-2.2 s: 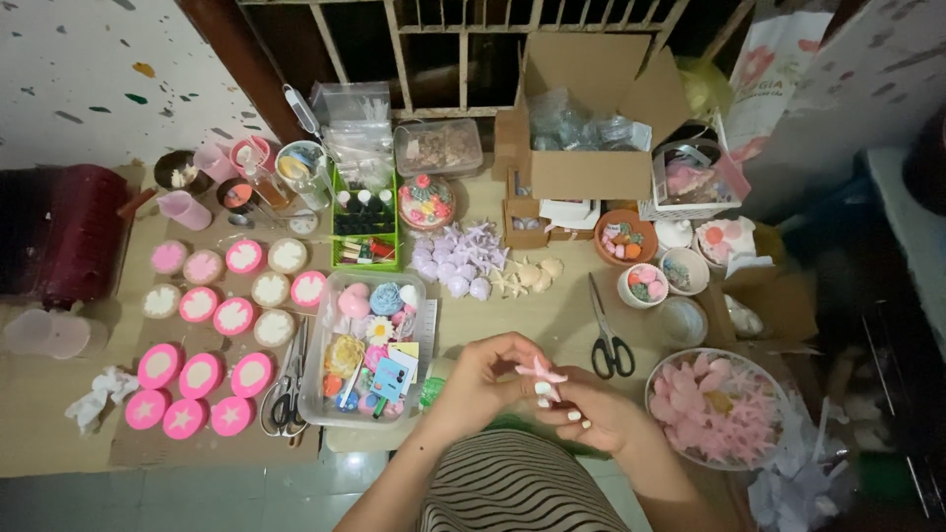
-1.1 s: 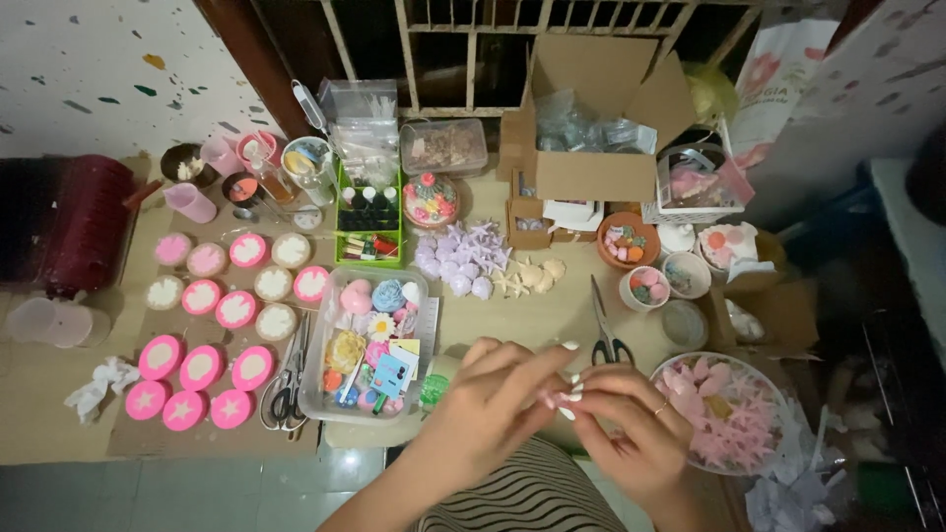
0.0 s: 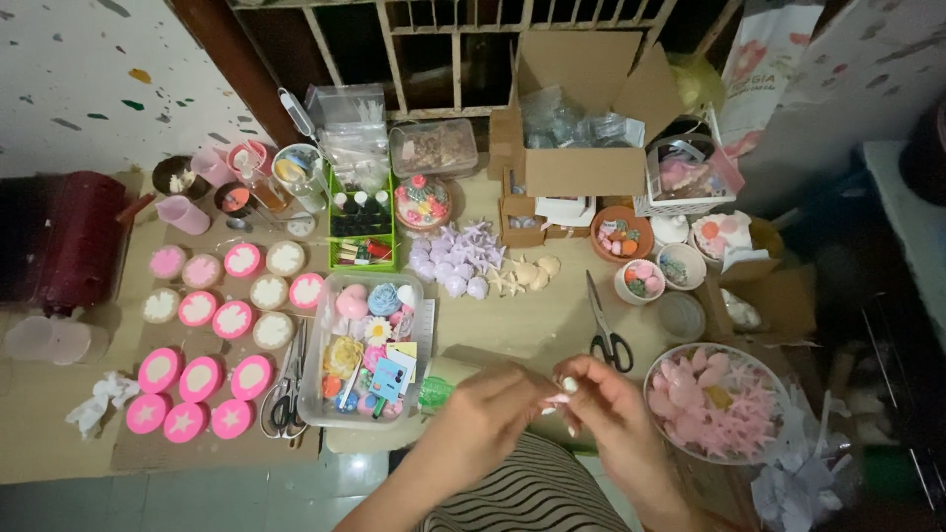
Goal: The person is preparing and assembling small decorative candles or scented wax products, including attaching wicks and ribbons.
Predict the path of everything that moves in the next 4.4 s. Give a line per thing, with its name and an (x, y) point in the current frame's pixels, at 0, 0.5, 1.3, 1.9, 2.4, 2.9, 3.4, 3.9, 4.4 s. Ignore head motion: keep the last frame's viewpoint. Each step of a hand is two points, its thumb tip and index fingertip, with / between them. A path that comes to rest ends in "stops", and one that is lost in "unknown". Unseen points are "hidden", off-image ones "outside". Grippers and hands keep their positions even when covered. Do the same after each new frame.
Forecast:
roll of plastic wrap with green print: (449, 389) (449, 389) (449, 389) (449, 389) (597, 392) (535, 393) (489, 387) (472, 370) (478, 367)
left hand: (532, 416)/(555, 390) (535, 418)/(541, 400) (575, 376)/(574, 364) (402, 387)/(399, 381) (456, 402)/(447, 367) (460, 378)/(445, 353) (459, 356)/(447, 333) (462, 340)/(448, 328) (462, 340)/(449, 330)
right hand: (568, 387)/(556, 386) (550, 406)/(544, 417) (734, 427)/(735, 419) (730, 422)/(739, 416) (588, 400)/(590, 384) (543, 374)/(544, 371) (508, 372)/(502, 364) (509, 355)/(501, 351) (505, 353)/(501, 349)

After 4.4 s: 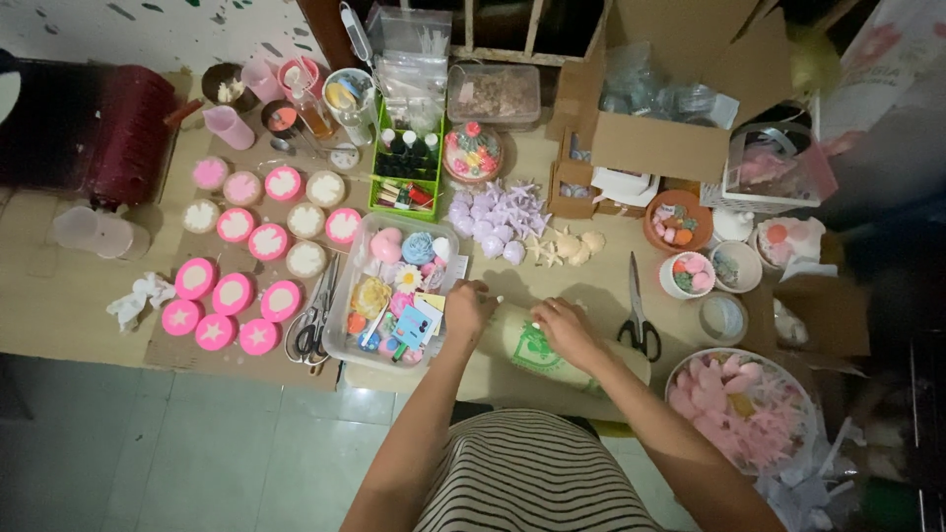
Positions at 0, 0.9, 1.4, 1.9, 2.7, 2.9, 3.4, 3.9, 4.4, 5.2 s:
roll of plastic wrap with green print: (550, 352) (544, 349) (550, 358) (548, 362) (551, 361) (551, 360) (548, 343) (561, 333) (558, 334) (573, 332)
left hand: (497, 302)/(485, 289) (535, 335)/(542, 318) (533, 327)/(535, 321) (525, 355)/(525, 349) (527, 351)/(525, 348) (529, 341)/(529, 340) (533, 332)/(536, 331) (545, 329)/(541, 324) (537, 327)/(537, 322) (552, 299)/(555, 295)
right hand: (540, 323)/(535, 319) (540, 324)/(545, 323) (557, 328)/(555, 326) (568, 352)/(569, 351) (579, 346)/(575, 343) (578, 342)/(578, 338) (595, 349)/(596, 346) (667, 362)/(666, 351) (763, 378)/(784, 381) (584, 291)/(577, 280)

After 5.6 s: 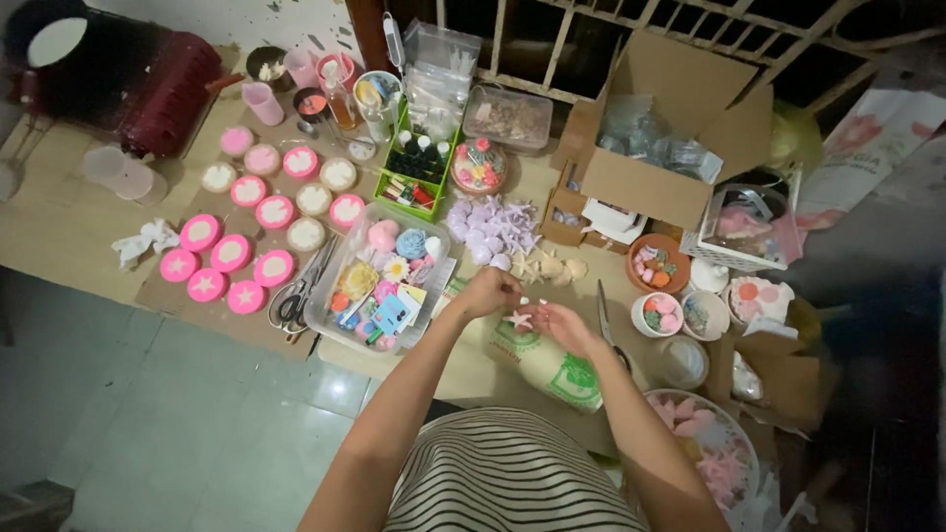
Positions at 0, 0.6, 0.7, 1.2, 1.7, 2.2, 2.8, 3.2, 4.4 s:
black-handled scissors: (609, 337) (609, 337) (609, 337) (609, 337) (609, 337) (607, 325) (622, 350) (574, 408) (583, 389)
left hand: (515, 299)/(520, 295) (522, 297)/(525, 294) (524, 299)/(527, 296) (519, 306)/(522, 305) (517, 335)/(527, 318) (515, 339)/(522, 331) (517, 337)/(522, 330) (521, 337)/(527, 328) (527, 326)/(537, 321)
right hand: (540, 305)/(516, 312) (527, 330)/(527, 302) (526, 327)/(533, 294) (526, 334)/(522, 313) (524, 339)/(520, 328) (592, 342)/(596, 340) (624, 370)/(627, 375) (601, 416)/(555, 450) (598, 423)/(611, 393)

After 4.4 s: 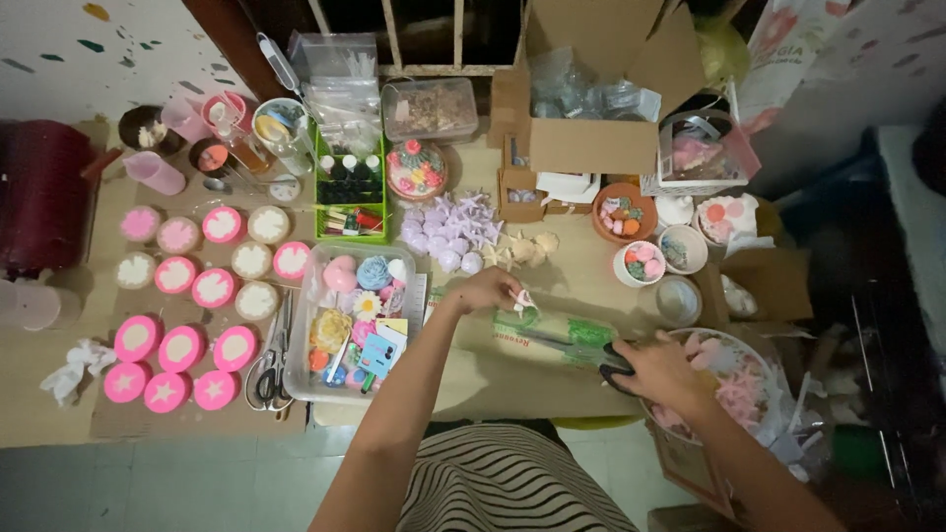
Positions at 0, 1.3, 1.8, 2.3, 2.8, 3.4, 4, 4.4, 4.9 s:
pink wax starfish: (523, 301) (531, 277) (541, 292) (544, 295) (550, 302) (557, 308) (546, 361) (544, 388) (537, 354)
black-handled scissors: (591, 355) (606, 302) (617, 331) stops
left hand: (515, 310)/(523, 302) (525, 289)/(526, 280) (533, 302)/(538, 291) (532, 302)/(543, 293) (536, 306)/(552, 298) (540, 309)/(556, 306) (533, 357)/(549, 346) (530, 383)/(550, 372) (537, 366)/(544, 355)
right hand: (614, 380)/(616, 347) (603, 328)/(621, 321) (593, 311)/(577, 281) (562, 324)/(571, 319) (570, 343)/(589, 292) (574, 332)/(581, 322) (564, 356)/(584, 354) (560, 386)/(605, 388) (573, 373)/(576, 355)

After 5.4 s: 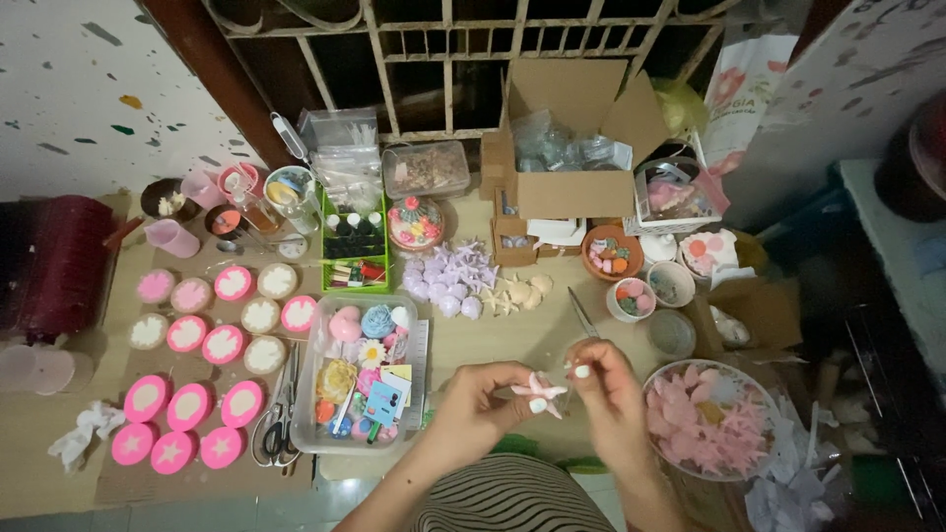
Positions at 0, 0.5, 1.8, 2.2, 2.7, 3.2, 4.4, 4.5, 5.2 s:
pink wax starfish: (540, 393) (541, 388) (548, 420) (547, 429) (544, 433) (544, 435) (537, 459) (535, 463) (545, 465)
left hand: (539, 405)/(548, 392) (540, 400)/(534, 372) (538, 432)/(552, 409) (539, 439)/(552, 417) (536, 443)/(545, 425) (534, 444)/(542, 427) (533, 470)/(544, 452) (530, 472)/(543, 452) (540, 471)/(545, 455)
right hand: (572, 369)/(571, 370) (550, 383)/(547, 377) (596, 414)/(591, 396) (580, 446)/(586, 429) (580, 445)/(587, 437) (574, 452)/(578, 433) (571, 484)/(569, 462) (578, 470)/(579, 457) (580, 471)/(578, 453)

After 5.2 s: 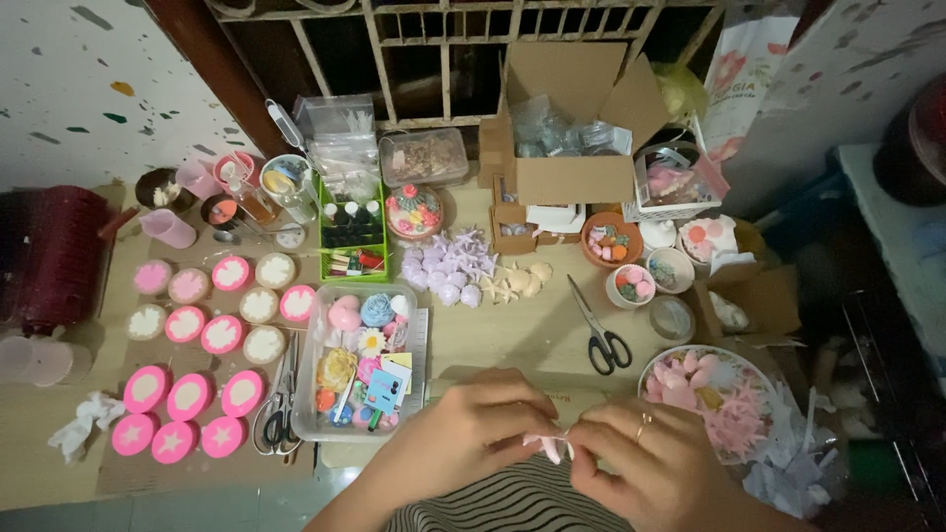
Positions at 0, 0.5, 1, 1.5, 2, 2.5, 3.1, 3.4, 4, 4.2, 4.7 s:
pink wax starfish: (547, 445) (539, 440) (549, 445) (559, 449) (552, 418) (553, 387) (558, 410) (563, 409) (561, 408) (554, 400) (546, 372)
left hand: (542, 450)/(547, 434) (536, 450)/(550, 437) (551, 465)/(568, 446) (554, 466)/(560, 425) (549, 436)/(562, 396) (559, 412)/(542, 343) (559, 423)/(569, 401) (565, 423)/(574, 404) (558, 423)/(571, 392) (557, 413)/(564, 389) (551, 390)/(549, 366)
right hand: (581, 451)/(579, 433) (603, 434)/(600, 418) (573, 430)/(573, 422) (555, 425)/(545, 426) (586, 418)/(584, 399) (586, 417)/(589, 387) (579, 410)/(589, 400) (583, 398)/(592, 394) (573, 395)/(556, 386) (569, 388)/(554, 383) (559, 394)/(548, 391)

